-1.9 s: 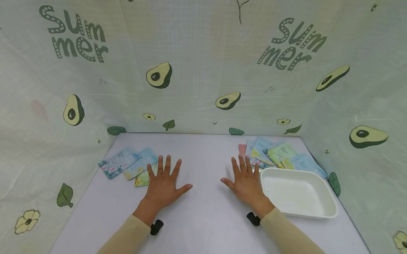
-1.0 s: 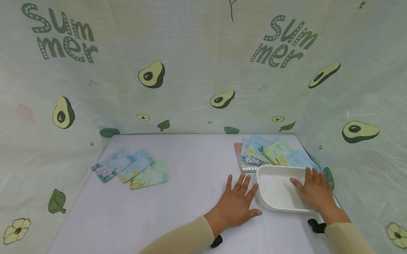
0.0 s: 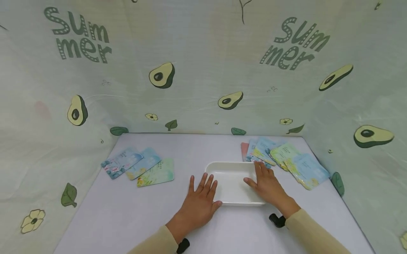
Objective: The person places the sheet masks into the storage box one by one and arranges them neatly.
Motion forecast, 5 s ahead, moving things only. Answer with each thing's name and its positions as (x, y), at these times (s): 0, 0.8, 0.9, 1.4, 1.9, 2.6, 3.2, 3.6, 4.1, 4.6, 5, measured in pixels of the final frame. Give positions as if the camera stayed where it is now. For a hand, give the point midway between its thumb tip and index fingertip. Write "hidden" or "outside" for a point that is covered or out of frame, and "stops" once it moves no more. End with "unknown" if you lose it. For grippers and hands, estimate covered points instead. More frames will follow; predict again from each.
white plastic storage box: (235, 183) (203, 169) (203, 169) (202, 165) stops
green sheet mask packet: (286, 155) (286, 155) (286, 155) (286, 155) (286, 155) (286, 155) (285, 152) (282, 151) (257, 156) (256, 159) (255, 160)
left hand: (220, 194) (182, 163) (189, 168) (205, 184) (192, 179) (192, 176) unknown
right hand: (253, 172) (227, 181) (227, 180) (218, 165) (219, 174) (218, 174) (271, 158) (270, 157) (250, 171) (265, 155) (262, 157)

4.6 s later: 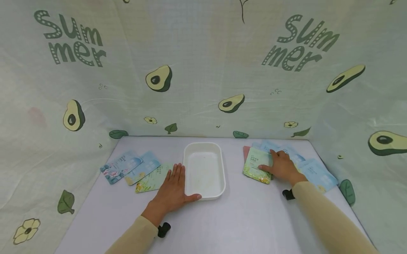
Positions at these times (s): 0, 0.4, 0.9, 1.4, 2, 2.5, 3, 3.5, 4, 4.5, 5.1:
green sheet mask packet: (259, 165) (258, 166) (256, 165) (255, 165) (252, 162) (242, 151) (208, 164) (200, 170) stops
right hand: (268, 160) (266, 162) (265, 163) (264, 159) (261, 153) (251, 144) (215, 154) (206, 162) (207, 162) (207, 162) (221, 151)

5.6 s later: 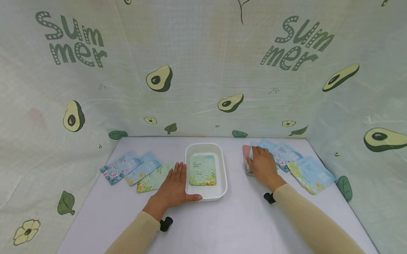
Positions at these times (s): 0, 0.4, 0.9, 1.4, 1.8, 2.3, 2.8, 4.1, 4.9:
blue sheet mask packet with pink flowers: (286, 155) (286, 155) (283, 155) (263, 155) (258, 159) (258, 160) (257, 160) (252, 160) (231, 152)
right hand: (253, 154) (270, 159) (265, 161) (252, 171) (252, 173) (264, 155) (264, 156) (261, 150) (240, 142)

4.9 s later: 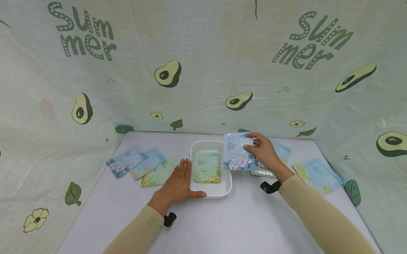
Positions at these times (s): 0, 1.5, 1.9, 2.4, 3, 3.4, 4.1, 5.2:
blue sheet mask packet with pink flowers: (238, 151) (208, 164) (208, 164) (210, 167) stops
light blue sheet mask packet with yellow flowers: (281, 152) (281, 152) (281, 152) (281, 152) (279, 152) (276, 153) (267, 159) (264, 162)
right hand: (247, 142) (213, 157) (213, 156) (229, 145) (271, 159) (268, 162) (263, 170) (271, 159)

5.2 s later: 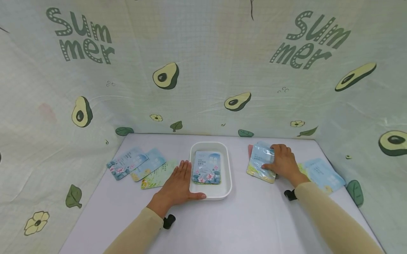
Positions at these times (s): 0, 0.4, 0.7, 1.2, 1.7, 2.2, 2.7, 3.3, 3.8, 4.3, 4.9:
light blue sheet mask packet with yellow flowers: (262, 163) (262, 163) (261, 162) (256, 160) (252, 157) (241, 151) (212, 159) (204, 164) (205, 165) stops
right hand: (271, 159) (271, 157) (269, 155) (264, 152) (259, 148) (247, 142) (219, 150) (210, 156) (212, 155) (242, 150) (266, 165)

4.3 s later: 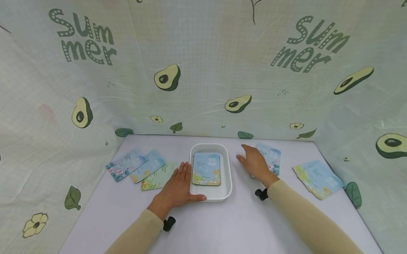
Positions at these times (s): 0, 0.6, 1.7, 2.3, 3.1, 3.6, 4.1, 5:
blue sheet mask packet with pink flowers: (269, 158) (267, 158) (260, 166) (259, 165) (259, 164) (256, 161) (251, 159) (236, 147)
right hand: (242, 151) (266, 167) (265, 162) (267, 163) (269, 158) (265, 153) (259, 151) (243, 139)

